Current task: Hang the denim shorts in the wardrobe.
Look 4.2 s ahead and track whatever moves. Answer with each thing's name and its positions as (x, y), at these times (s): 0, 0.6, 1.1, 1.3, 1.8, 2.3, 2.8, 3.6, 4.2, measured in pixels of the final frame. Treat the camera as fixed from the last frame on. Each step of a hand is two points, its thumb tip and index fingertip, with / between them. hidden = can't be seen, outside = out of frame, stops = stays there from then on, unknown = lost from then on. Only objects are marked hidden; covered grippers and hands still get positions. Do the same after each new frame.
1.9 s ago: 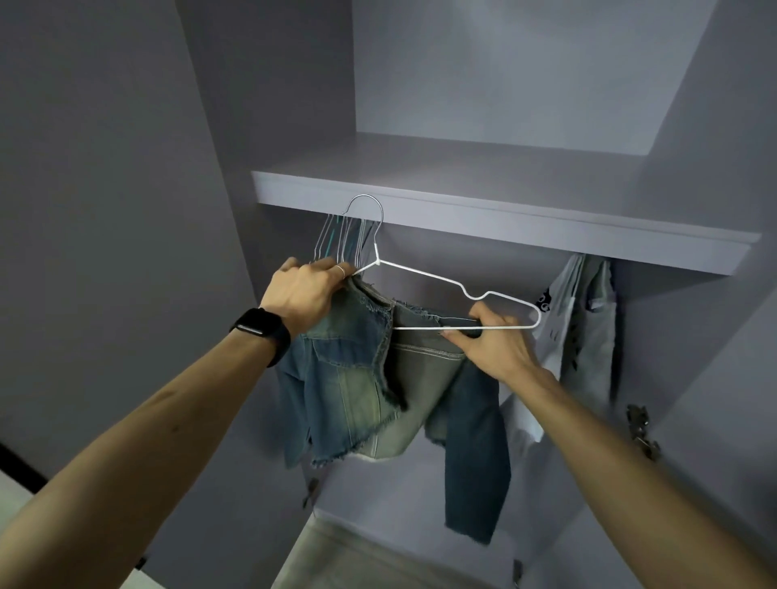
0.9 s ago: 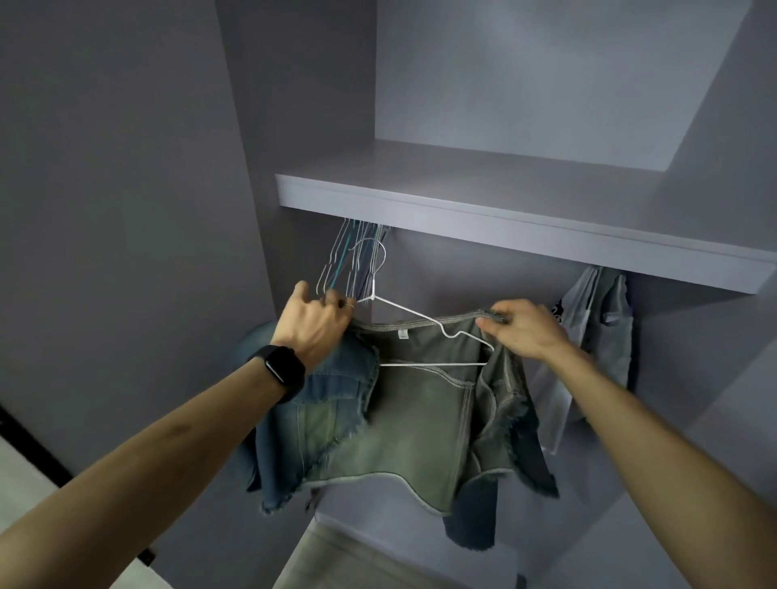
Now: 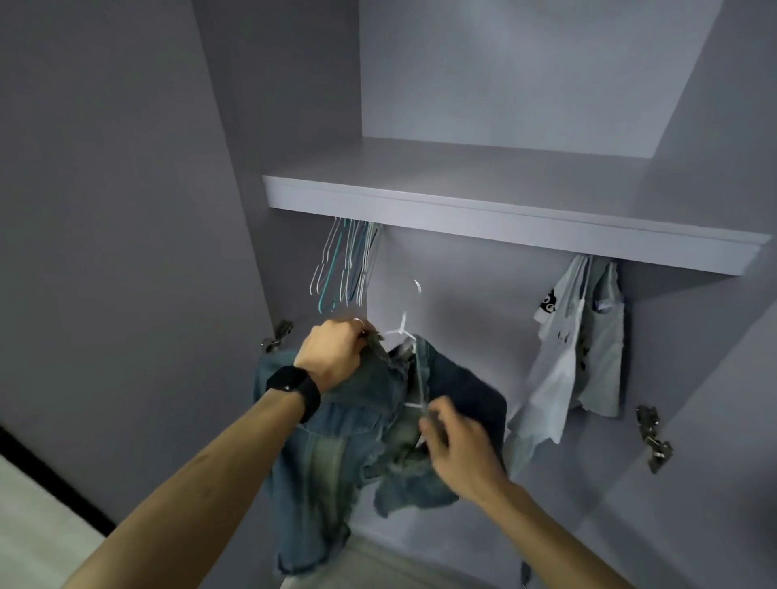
frayed blue denim jacket: (376, 431) (373, 428) (369, 436) (382, 428) (398, 400) (395, 432) (406, 436) (409, 444) (427, 459)
white wire hanger: (407, 346) (385, 355) (385, 362) (402, 355) (404, 351) (398, 368) (411, 381) (423, 387) (452, 394)
left hand: (361, 336)/(373, 327) (325, 343)/(345, 335) (374, 337)/(373, 338) (393, 337)/(388, 334) (401, 322)/(396, 320) (389, 334)/(387, 334) (406, 357)/(404, 352) (340, 390)/(333, 390) (450, 375)/(439, 377)
right hand: (419, 419)/(426, 417) (421, 356)/(426, 354) (420, 347)/(418, 346) (429, 330)/(431, 335) (424, 355)/(425, 338) (432, 355)/(428, 338) (439, 369)/(437, 377) (461, 382)/(463, 385) (458, 356)/(453, 356)

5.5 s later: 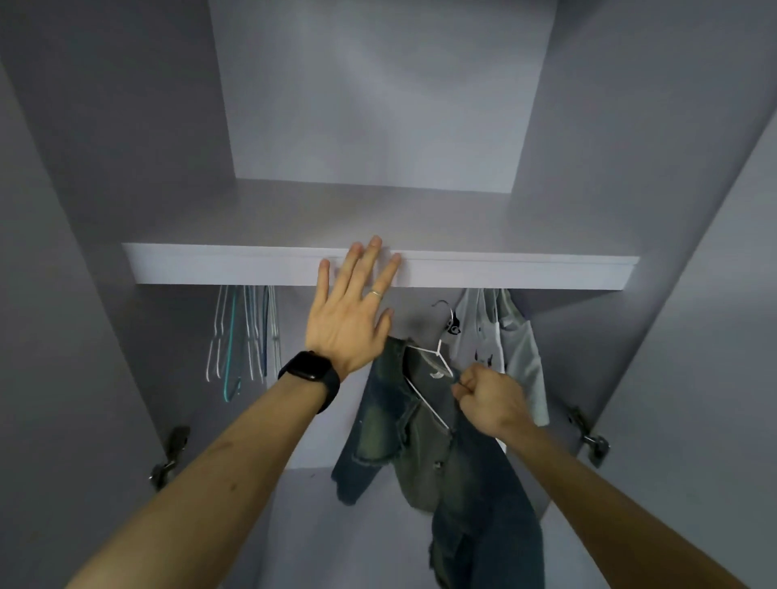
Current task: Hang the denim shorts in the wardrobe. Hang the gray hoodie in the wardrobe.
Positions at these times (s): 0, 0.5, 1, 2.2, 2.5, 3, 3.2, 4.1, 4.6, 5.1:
frayed blue denim jacket: (439, 455) (443, 420) (454, 386) (482, 377) stops
white wire hanger: (435, 370) (457, 343) (474, 286) (484, 306) stops
left hand: (388, 309)/(389, 253) (397, 287)/(389, 250) (399, 286)/(390, 251) (412, 300)/(392, 253) (453, 430)/(447, 389) (532, 558)/(545, 527) outside unknown
right hand: (457, 382)/(464, 389) (460, 356)/(465, 363) (475, 305)/(486, 302) (496, 356)/(494, 343) (529, 469)/(520, 453) outside outside unknown

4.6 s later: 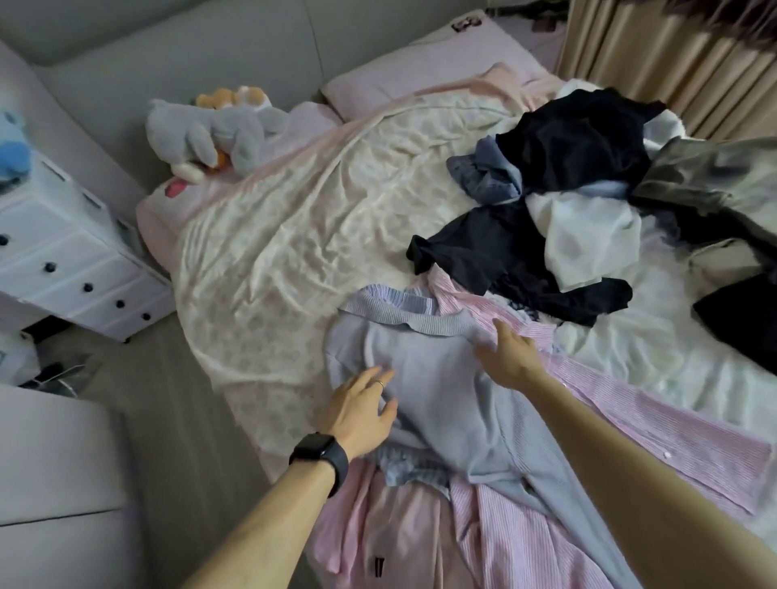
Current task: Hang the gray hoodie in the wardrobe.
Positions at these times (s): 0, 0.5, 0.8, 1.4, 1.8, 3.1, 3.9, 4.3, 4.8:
gray hoodie with black lettering: (443, 395) (479, 405) (471, 455) (451, 505) (436, 551) hidden hidden hidden hidden
left hand: (392, 398)/(390, 367) (424, 382)/(396, 385) (367, 504)/(362, 494) outside outside unknown
right hand: (479, 347)/(496, 324) (435, 446)/(435, 427) (393, 580)/(383, 549) outside (353, 588)/(338, 576) unknown

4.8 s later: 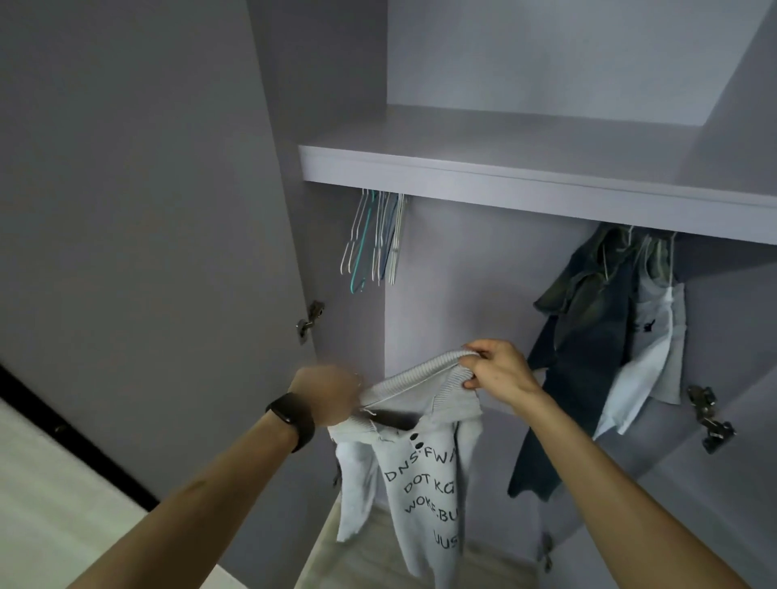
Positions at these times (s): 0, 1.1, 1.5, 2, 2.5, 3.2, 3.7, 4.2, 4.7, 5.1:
gray hoodie with black lettering: (419, 468) (355, 408) (298, 393) (299, 399) (297, 395) (300, 390) (374, 461) (417, 503) (401, 467) (407, 412)
white wire hanger: hidden hidden (395, 240) (390, 236) (400, 231) (435, 300) (433, 360) (446, 420) (513, 381) (490, 273)
left hand: (356, 389)/(354, 383) (321, 298)/(312, 293) (281, 274)/(268, 269) (283, 274)/(276, 260) (279, 273)/(267, 264) (286, 290)/(283, 283) (382, 381)/(379, 388) (408, 404)/(413, 402) (418, 387)/(410, 383) (424, 277)/(420, 289)
right hand: (462, 359)/(456, 355) (409, 324)/(411, 326) (394, 253)/(409, 258) (384, 269)/(386, 270) (396, 249)/(396, 261) (465, 339)/(472, 374) (506, 418)/(534, 468) (452, 434)/(459, 417) (566, 350)/(538, 370) (526, 280)/(529, 294)

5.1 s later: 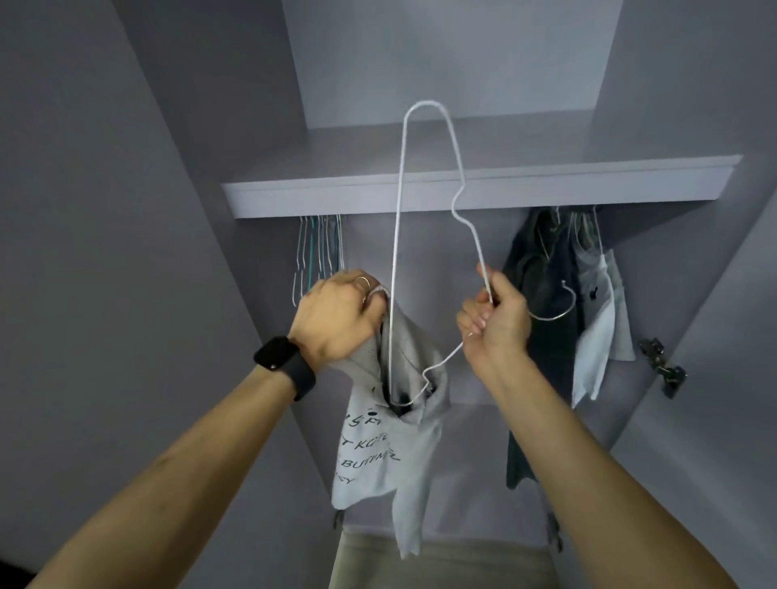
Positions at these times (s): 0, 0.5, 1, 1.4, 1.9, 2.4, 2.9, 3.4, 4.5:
gray hoodie with black lettering: (388, 431) (439, 410) (472, 398) (457, 398) (441, 422) (432, 448) (411, 422) (392, 431) (372, 443)
white wire hanger: (439, 273) (456, 340) (457, 312) (434, 302) (441, 308) (434, 348) (403, 332) (405, 341) (386, 355)
left hand: (377, 291)/(376, 302) (317, 266)/(315, 286) (351, 292)/(344, 311) (417, 294)/(399, 306) (428, 302)/(433, 300) (440, 336)/(421, 347) (405, 314)/(396, 326) (407, 322)/(390, 341) (387, 345)/(376, 358)
right hand: (475, 273)/(480, 286) (464, 326)/(477, 345) (459, 302)/(472, 312) (438, 283)/(464, 297) (452, 279)/(455, 286) (511, 337)/(519, 368) (528, 364)/(527, 370) (478, 340)/(482, 354) (483, 343)/(475, 345)

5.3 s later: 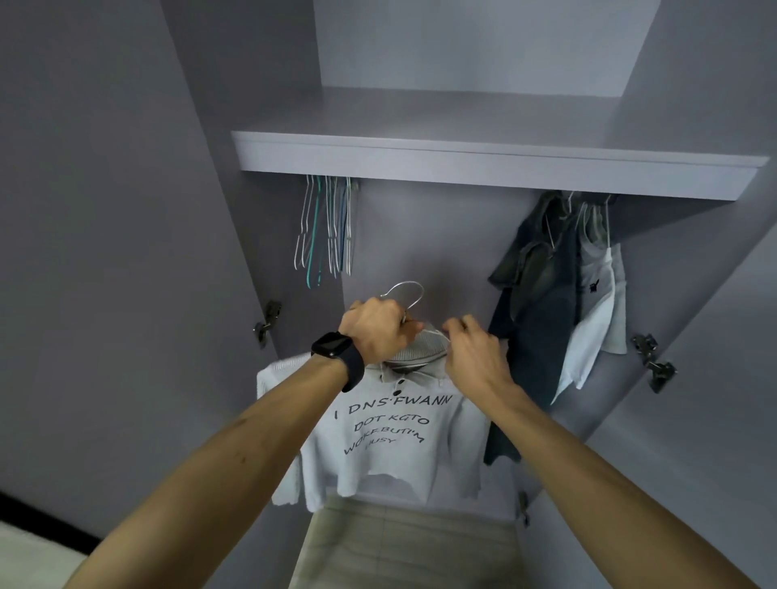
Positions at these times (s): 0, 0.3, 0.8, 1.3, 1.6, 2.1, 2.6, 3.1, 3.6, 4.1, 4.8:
gray hoodie with black lettering: (388, 423) (387, 427) (396, 427) (385, 418) (394, 418) (392, 422) (396, 423) (400, 426) (449, 398) (484, 329) (490, 306)
white wire hanger: (413, 334) (412, 348) (418, 344) (417, 347) (409, 344) (414, 339) (418, 348) (422, 346) (450, 302) (489, 248) (518, 222)
left hand: (421, 318)/(399, 331) (419, 333)/(408, 350) (422, 328)/(410, 342) (425, 331)/(410, 342) (410, 328)/(399, 340) (418, 323)/(406, 338) (421, 334)/(410, 345) (430, 330)/(413, 338) (409, 273)/(401, 236) (448, 180)/(435, 134) (448, 178)/(434, 136)
right hand: (457, 345)/(450, 331) (452, 327)/(449, 337) (459, 343)/(459, 357) (450, 349)/(454, 370) (467, 353)/(471, 361) (467, 362)/(465, 342) (459, 371)/(460, 347) (461, 370)/(461, 366) (489, 331)/(489, 336) (495, 277)/(496, 282) (519, 245)/(518, 249)

